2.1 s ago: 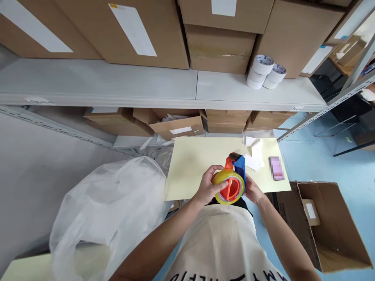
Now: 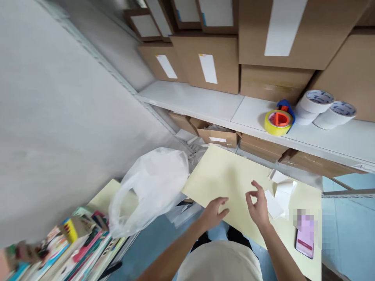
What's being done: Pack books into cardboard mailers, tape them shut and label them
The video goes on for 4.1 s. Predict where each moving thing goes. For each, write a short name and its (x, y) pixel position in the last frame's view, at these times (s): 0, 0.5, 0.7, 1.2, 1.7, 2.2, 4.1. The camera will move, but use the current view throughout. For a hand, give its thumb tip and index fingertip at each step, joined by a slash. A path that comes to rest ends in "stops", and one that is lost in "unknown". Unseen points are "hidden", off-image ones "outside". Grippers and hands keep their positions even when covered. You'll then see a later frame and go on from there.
left hand: (227, 209)/(230, 200) (135, 270)/(142, 252) outside outside outside outside outside
right hand: (248, 193)/(251, 182) (171, 240)/(172, 235) outside outside outside outside outside

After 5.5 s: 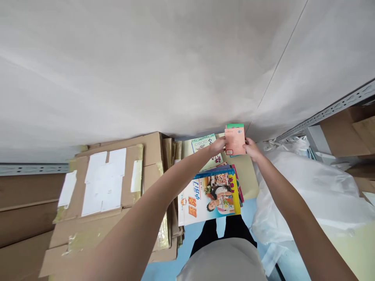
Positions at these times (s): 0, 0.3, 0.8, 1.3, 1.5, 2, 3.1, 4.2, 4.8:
white book with orange title and photo cover: (206, 198) (206, 198) (203, 208) (205, 279) outside outside outside outside outside
left hand: (232, 144)/(236, 141) (226, 143)/(227, 142) (180, 210)/(184, 195) (170, 261)/(176, 224) outside/(208, 245) outside outside outside outside
right hand: (242, 146)/(239, 138) (242, 149)/(240, 140) (225, 212)/(229, 186) (236, 256)/(239, 235) outside outside outside outside outside

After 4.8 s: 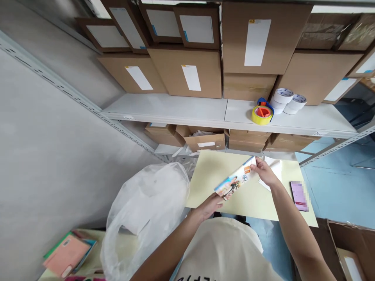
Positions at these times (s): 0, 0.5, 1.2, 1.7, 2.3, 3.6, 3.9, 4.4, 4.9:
white book with orange title and photo cover: (236, 179) (224, 189) (210, 180) (211, 182) (208, 167) (208, 162) stops
left hand: (224, 191)/(226, 193) (214, 191)/(216, 190) (205, 184)/(207, 182) (205, 191)/(204, 187) (202, 177)/(202, 174) (228, 195)/(223, 186) (246, 200)/(244, 196) (256, 150)/(253, 144) (261, 118)/(256, 113)
right hand: (249, 165)/(248, 164) (232, 168)/(236, 164) (219, 185)/(223, 185) (219, 190)/(221, 187) (215, 179)/(216, 173) (253, 208)/(252, 203) (266, 207)/(264, 204) (269, 148)/(268, 144) (270, 119)/(273, 115)

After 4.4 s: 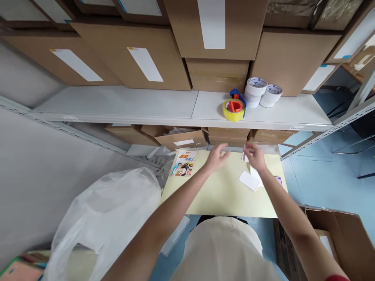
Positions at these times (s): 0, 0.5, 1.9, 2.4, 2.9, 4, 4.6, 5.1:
tape dispenser with yellow tape roll: (234, 108) (235, 114) (237, 186) stops
white foam wrapping sheet: hidden hidden hidden hidden (94, 223) (137, 229) (180, 189) (192, 198)
left hand: (229, 152)/(227, 145) (227, 117)/(224, 110) (220, 194)/(215, 187) (99, 236)/(88, 231) (83, 243)/(72, 235) (90, 261)/(109, 249) (154, 183)/(149, 188) (191, 204)/(194, 190)
right hand: (243, 149)/(243, 144) (239, 118)/(245, 112) (238, 196)/(242, 183) (131, 226)/(124, 219) (59, 237)/(81, 223) (191, 212)/(192, 205) (216, 187)/(222, 174) (225, 195)/(227, 188)

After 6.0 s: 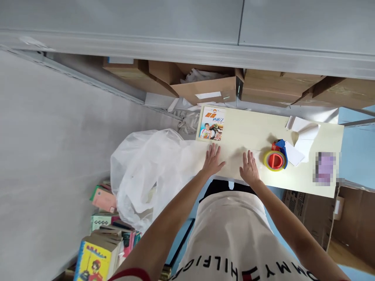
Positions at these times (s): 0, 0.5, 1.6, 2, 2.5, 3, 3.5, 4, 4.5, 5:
white book with orange title and photo cover: (212, 123) (213, 123) (247, 166) (247, 166) (256, 166) (238, 160) (238, 163) (258, 165) (241, 156) (242, 155)
white foam wrapping sheet: (223, 160) (223, 160) (223, 160) (220, 160) (222, 161) (220, 157) (222, 158) (242, 157) (237, 156) (242, 155)
left hand: (224, 160)/(219, 145) (207, 133)/(206, 129) (236, 177)/(238, 164) (235, 177)/(239, 164) (252, 175)/(255, 167) (226, 162)/(228, 164) (231, 166)/(229, 160) (251, 167)/(250, 161) (232, 155)/(232, 155) (235, 162)/(234, 159)
right hand: (242, 166)/(243, 152) (215, 136)/(218, 132) (253, 178)/(259, 169) (252, 174)/(255, 173) (249, 177)/(255, 174) (226, 176)/(229, 168) (244, 172)/(249, 165) (253, 173)/(259, 169) (242, 168)/(250, 162) (242, 166)/(246, 161)

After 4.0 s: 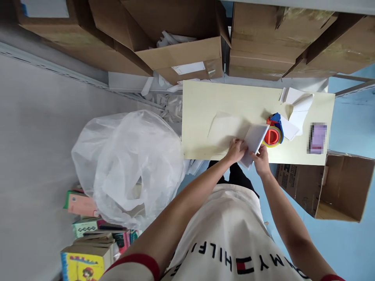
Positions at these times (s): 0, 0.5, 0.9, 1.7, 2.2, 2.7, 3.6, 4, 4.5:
white book with orange title and photo cover: (254, 143) (234, 137) (235, 134) (207, 127) (198, 101) (203, 103) (203, 103) (203, 103) hidden
white foam wrapping sheet: (236, 137) (230, 137) (235, 135) (208, 129) (198, 102) (202, 105) (202, 105) (202, 105) hidden
left hand: (246, 146)/(245, 141) (225, 137)/(225, 137) (229, 143)/(228, 140) (202, 134)/(197, 130) (193, 110)/(190, 107) (210, 137)/(200, 126) outside outside outside
right hand: (250, 151)/(255, 146) (237, 148)/(245, 142) (238, 145)/(240, 140) (215, 144)/(219, 134) (205, 122)/(210, 111) (211, 138)/(216, 123) outside/(167, 255) outside outside

